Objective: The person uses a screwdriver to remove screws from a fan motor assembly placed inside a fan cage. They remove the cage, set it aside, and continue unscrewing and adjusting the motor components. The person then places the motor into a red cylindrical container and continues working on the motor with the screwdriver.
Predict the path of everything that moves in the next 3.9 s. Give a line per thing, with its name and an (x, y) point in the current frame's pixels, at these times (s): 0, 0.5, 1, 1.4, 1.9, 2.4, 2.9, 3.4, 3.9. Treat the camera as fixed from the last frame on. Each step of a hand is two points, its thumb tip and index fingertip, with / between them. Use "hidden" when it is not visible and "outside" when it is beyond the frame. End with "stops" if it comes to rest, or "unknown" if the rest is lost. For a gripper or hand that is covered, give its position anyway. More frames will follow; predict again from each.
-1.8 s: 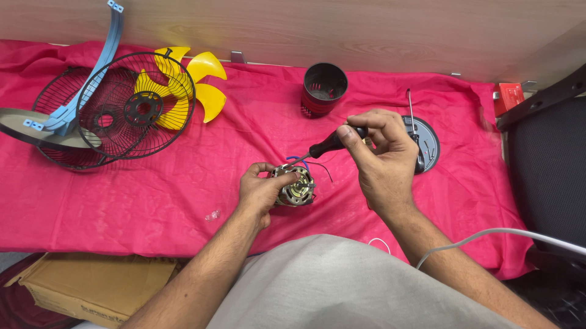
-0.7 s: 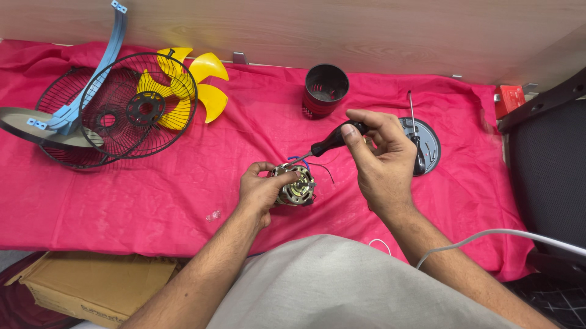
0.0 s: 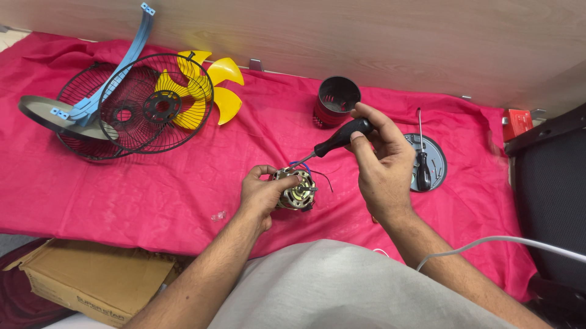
metal fan motor with wires: (295, 189) (293, 188) (293, 188) (294, 188) (294, 189) (294, 191) (295, 189) (291, 181) (289, 178)
right hand: (353, 133)/(357, 107) (350, 132)/(355, 108) (351, 132)/(359, 107) (348, 133)/(353, 111) (351, 134)/(359, 108) (351, 134)/(355, 110) (356, 132)/(361, 109) (363, 132)/(380, 103) (370, 138)/(372, 115)

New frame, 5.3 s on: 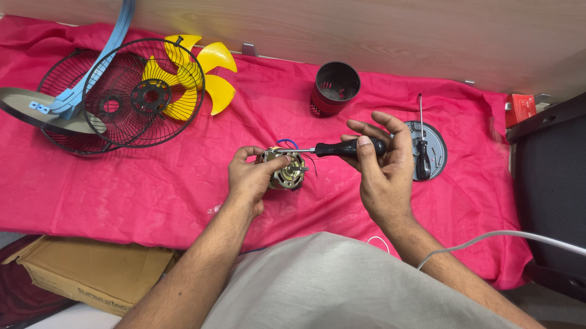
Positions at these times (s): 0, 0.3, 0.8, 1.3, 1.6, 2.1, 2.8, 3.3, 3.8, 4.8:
black-handled screwdriver: (331, 149) (327, 151) (314, 155) (312, 148) (311, 144) (308, 143) (313, 139) (316, 144) stops
right hand: (364, 139)/(373, 116) (352, 142)/(360, 117) (329, 157)/(325, 130) (324, 150)/(333, 128) (327, 142)/(326, 116) (327, 141)/(329, 112) (336, 141)/(336, 114) (336, 138)/(336, 120) (340, 138)/(339, 119) (346, 143)/(346, 115)

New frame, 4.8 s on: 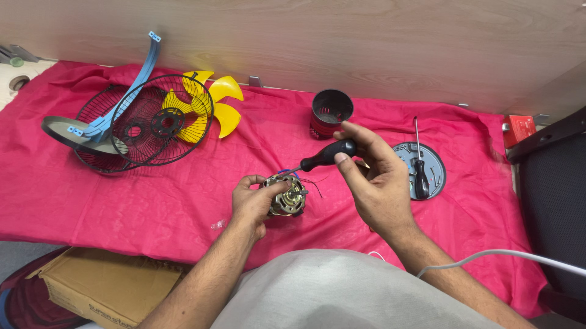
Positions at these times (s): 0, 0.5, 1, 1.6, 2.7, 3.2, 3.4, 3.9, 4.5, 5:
metal fan motor with wires: (285, 196) (286, 196) (286, 196) (286, 196) (287, 196) (284, 191) (275, 182) (265, 178) stops
black-handled screwdriver: (317, 161) (317, 161) (317, 162) (315, 164) (316, 163) (328, 159) (328, 158) (316, 177) (320, 184) (321, 184)
left hand: (286, 185)/(268, 179) (287, 185)/(269, 178) (288, 185)/(269, 179) (287, 184)/(269, 178) (288, 185)/(269, 179) (290, 185)/(269, 173) (284, 176)/(262, 164) (274, 173)/(253, 161) (278, 173)/(259, 162) (279, 173)/(261, 161)
right hand: (340, 160)/(339, 135) (339, 159)/(340, 134) (338, 161)/(336, 136) (330, 160)/(328, 140) (334, 164)/(330, 138) (342, 157)/(346, 132) (353, 154)/(355, 134) (334, 184)/(333, 167) (330, 178)/(333, 196) (331, 189)/(331, 189)

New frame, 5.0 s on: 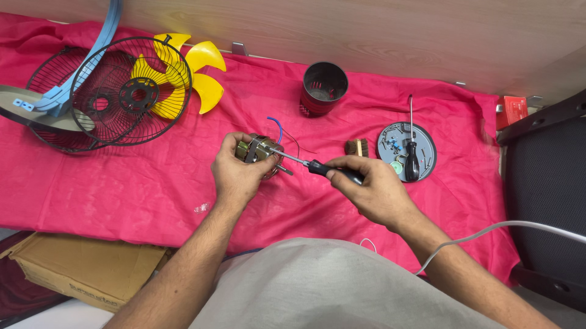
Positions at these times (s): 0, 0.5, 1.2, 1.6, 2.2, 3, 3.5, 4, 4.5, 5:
metal fan motor with wires: (260, 156) (260, 157) (261, 157) (262, 157) (261, 160) (264, 162) (266, 163) (270, 166) (271, 171) (270, 180)
black-handled screwdriver: (320, 168) (319, 169) (316, 177) (318, 175) (317, 172) (319, 174) (319, 177) (320, 180) (322, 182) (322, 186)
left hand: (274, 155)/(254, 142) (275, 155)/(254, 142) (273, 156)/(253, 142) (275, 156)/(255, 143) (272, 157)/(253, 145) (274, 161)/(255, 146) (275, 162)/(256, 147) (278, 163)/(259, 148) (280, 170)/(266, 154) (279, 178)/(265, 164)
right hand: (331, 175)/(330, 174) (324, 185)/(327, 169) (330, 173)/(324, 187) (335, 172)/(322, 178) (336, 167)/(323, 178) (325, 187)/(325, 175) (329, 192)/(321, 178) (326, 198)/(321, 178) (330, 198)/(325, 179) (332, 201)/(327, 186)

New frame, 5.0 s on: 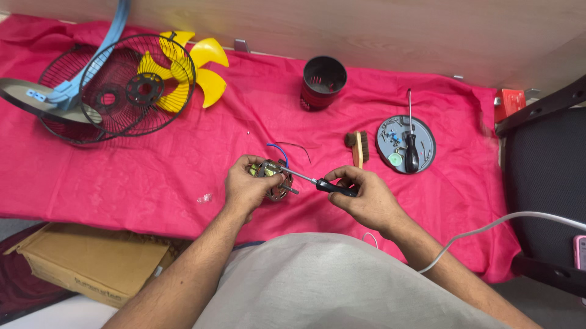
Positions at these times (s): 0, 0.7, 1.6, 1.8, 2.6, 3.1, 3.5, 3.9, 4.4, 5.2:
metal fan motor with wires: (271, 179) (276, 179) (270, 173) (265, 172) (276, 167) stops
black-handled screwdriver: (321, 185) (294, 151) (310, 156) (311, 156) (325, 152) (363, 145) (407, 177) (424, 202) (420, 202) (364, 201)
long motor screw: hidden hidden (296, 174) (296, 172) (307, 168) (337, 160) (360, 168) hidden hidden hidden
left hand: (280, 178)/(266, 164) (291, 180)/(274, 166) (275, 172)/(263, 162) (270, 165)/(261, 159) (254, 137)/(253, 134) (331, 148)/(340, 152) (362, 157)/(365, 159) (393, 121)/(395, 136) (403, 100)/(406, 128) (241, 153)/(239, 152)
right hand: (331, 199)/(327, 185) (285, 171)/(295, 160) (303, 175)/(309, 167) (303, 173)/(310, 165) (314, 171)/(321, 161) (348, 159)/(356, 150) (390, 185)/(398, 182) (407, 208)/(414, 206) (405, 211)/(411, 206) (357, 213)/(359, 207)

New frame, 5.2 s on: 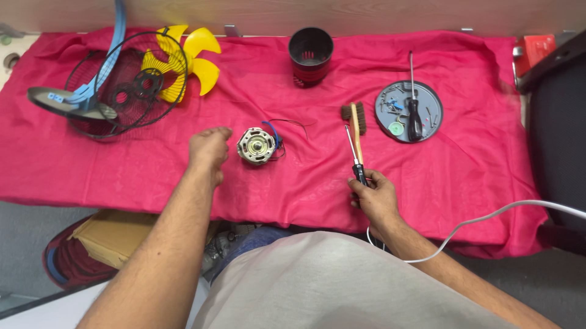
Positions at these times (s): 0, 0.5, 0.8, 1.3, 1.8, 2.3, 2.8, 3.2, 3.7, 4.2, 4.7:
metal fan motor with wires: (256, 146) (259, 144) (266, 145) (270, 132) (266, 136) (274, 153) (277, 155) (278, 155) (279, 147) (228, 118) (234, 124)
black-handled screwdriver: (358, 168) (345, 165) (337, 164) (314, 122) (311, 113) (311, 117) (312, 120) (313, 118) (314, 110) (300, 111) (292, 128)
left hand: (231, 130)/(230, 130) (254, 137)/(252, 139) (264, 136)/(264, 140) (267, 132)/(269, 121) (271, 142)/(265, 87) (280, 138)/(285, 120) (285, 137)/(294, 139) (286, 133)/(288, 133) (284, 140)/(283, 116) (244, 116)/(231, 82) (252, 129)/(233, 89)
right hand: (350, 181)/(354, 175) (340, 178)/(341, 177) (331, 176)/(332, 178) (296, 136)/(310, 140) (290, 135)/(303, 129) (291, 144)/(307, 135) (291, 148)/(309, 138) (292, 144)/(309, 137) (296, 133)/(309, 130) (317, 126)/(311, 110) (313, 132)/(303, 123)

